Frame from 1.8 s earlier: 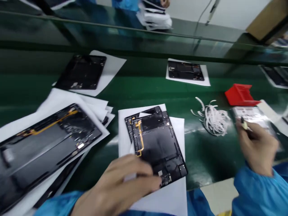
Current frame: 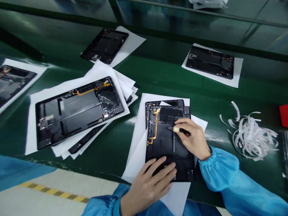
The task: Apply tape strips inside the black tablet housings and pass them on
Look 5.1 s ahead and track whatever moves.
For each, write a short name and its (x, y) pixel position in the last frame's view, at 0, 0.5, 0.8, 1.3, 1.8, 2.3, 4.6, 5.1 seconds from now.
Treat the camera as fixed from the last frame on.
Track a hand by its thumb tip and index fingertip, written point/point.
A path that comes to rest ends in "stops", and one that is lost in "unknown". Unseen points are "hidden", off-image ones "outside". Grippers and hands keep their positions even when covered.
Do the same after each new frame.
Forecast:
black pry tool with cream tape band: (178, 130) (177, 130) (177, 129) (176, 129) (176, 130) (176, 130) (219, 90) (204, 55)
black tablet housing: (170, 143) (170, 143) (170, 143) (171, 143) (170, 143) (170, 143) (185, 87) (169, 45)
black tablet housing: (210, 62) (210, 62) (210, 62) (210, 62) (210, 62) (210, 62) outside (154, 141)
white protective sheet: (166, 153) (166, 153) (166, 153) (166, 153) (166, 153) (166, 153) (184, 107) (167, 52)
white protective sheet: (212, 65) (212, 65) (212, 65) (212, 65) (212, 65) (212, 65) outside (157, 142)
long dark adhesive strip: (174, 145) (174, 144) (174, 144) (174, 143) (174, 143) (174, 143) (185, 84) (171, 45)
left hand: (172, 180)/(176, 171) (173, 181)/(175, 168) (174, 181)/(175, 168) (173, 180)/(175, 169) (174, 180)/(175, 169) (174, 181)/(174, 169) outside unknown
right hand: (178, 129)/(172, 129) (179, 129)/(171, 129) (179, 129)/(172, 129) (179, 129)/(172, 129) (180, 129)/(172, 128) (180, 129)/(172, 128) (206, 91)/(213, 85) (200, 51)/(201, 56)

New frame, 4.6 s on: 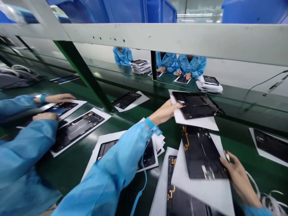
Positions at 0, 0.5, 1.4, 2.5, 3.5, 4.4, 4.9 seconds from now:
black pry tool with cream tape band: (228, 157) (212, 126) (219, 199) (219, 202) outside outside outside
black tablet housing: (202, 153) (175, 128) stops
black tablet housing: (197, 105) (180, 207) stops
white protective sheet: (203, 171) (176, 132) stops
white protective sheet: (195, 111) (181, 213) stops
long dark adhesive strip: (202, 150) (178, 131) stops
long dark adhesive strip: hidden (182, 207) (182, 207) (182, 207) outside outside outside
right hand: (218, 157)/(222, 150) (208, 123)/(209, 126) (204, 191)/(204, 193) (204, 192)/(203, 194) outside outside (211, 215)/(202, 212)

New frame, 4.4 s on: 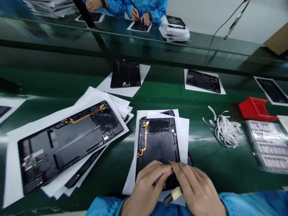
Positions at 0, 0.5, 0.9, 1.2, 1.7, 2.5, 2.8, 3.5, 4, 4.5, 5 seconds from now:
black pry tool with cream tape band: (176, 194) (181, 151) (246, 135) (209, 151) (171, 139) (167, 139) stops
long dark adhesive strip: (165, 177) (164, 170) (164, 165) (164, 160) (162, 154) (162, 152) stops
white tape backing strip: (169, 163) (170, 159) (237, 128) hidden hidden hidden hidden hidden hidden hidden hidden
right hand: (183, 183)/(170, 165) (184, 145)/(177, 146) (245, 134)/(239, 130) (205, 146)/(200, 137) (162, 142)/(162, 142) (164, 137)/(160, 138) (162, 137)/(160, 138) (163, 137)/(160, 138) (167, 137)/(160, 137) stops

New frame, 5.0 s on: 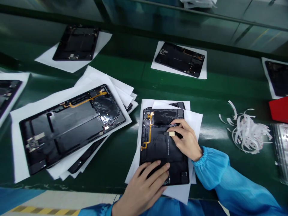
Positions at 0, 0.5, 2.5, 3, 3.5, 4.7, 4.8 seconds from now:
black pry tool with cream tape band: (173, 134) (174, 134) (203, 67) (220, 54) (231, 139) (206, 126) (206, 126)
black tablet housing: (164, 146) (164, 147) (183, 76) (163, 46) stops
black tablet housing: (180, 59) (180, 59) (128, 17) (165, 141) stops
white protective sheet: (166, 149) (166, 149) (181, 87) (166, 49) stops
white protective sheet: (179, 61) (179, 61) (126, 42) (168, 141) stops
long dark adhesive strip: (168, 148) (170, 147) hidden (168, 46) stops
long dark adhesive strip: hidden hidden (135, 13) (169, 140) stops
left hand: (168, 185)/(170, 174) (169, 193)/(170, 159) (102, 54)/(109, 40) unknown
right hand: (175, 133)/(167, 133) (176, 132)/(176, 117) (190, 66)/(192, 73) (212, 52)/(210, 56) (204, 138)/(201, 140) (191, 122)/(191, 124) (191, 122)/(191, 123)

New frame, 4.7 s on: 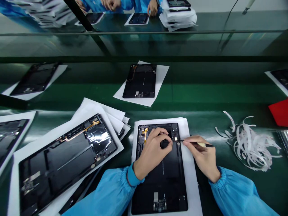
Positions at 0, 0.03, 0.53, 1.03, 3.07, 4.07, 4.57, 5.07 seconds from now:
black pry tool with cream tape band: (201, 145) (201, 144) (195, 143) (201, 144) outside outside (213, 162) outside
long dark adhesive strip: (163, 169) (163, 169) (163, 169) (163, 169) (167, 213) (162, 215) hidden hidden
white tape backing strip: hidden hidden hidden hidden (167, 203) (169, 194) (188, 156) hidden
left hand: (169, 142)/(172, 144) (169, 142)/(172, 144) (169, 141)/(171, 143) (169, 141)/(171, 143) outside/(167, 210) (158, 211)/(173, 204) unknown
right hand: (185, 141)/(185, 143) (185, 141)/(185, 143) (181, 141)/(180, 143) (186, 142)/(186, 144) outside/(170, 214) outside/(172, 197) (211, 160)/(201, 156) (275, 178)/(270, 165)

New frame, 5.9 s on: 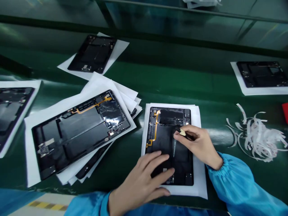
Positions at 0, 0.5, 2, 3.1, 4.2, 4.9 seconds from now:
black pry tool with cream tape band: (184, 133) (180, 132) (176, 131) (187, 125) (201, 144) (203, 140)
black tablet housing: (170, 146) (169, 144) (169, 144) (169, 144) (171, 147) (152, 49)
white protective sheet: (173, 148) (173, 148) (173, 148) (173, 148) (173, 150) (155, 55)
long dark adhesive strip: (174, 148) (174, 147) (173, 145) (173, 139) (177, 143) (159, 47)
left hand: (169, 187)/(172, 166) (169, 190)/(174, 173) (171, 191)/(174, 171) (177, 193)/(170, 159) (148, 155)/(147, 160) (136, 42)/(131, 33)
right hand: (175, 135)/(176, 134) (176, 132)/(175, 133) (176, 131)/(173, 131) (182, 125)/(181, 122) (197, 144)/(201, 144) (201, 141)/(199, 141)

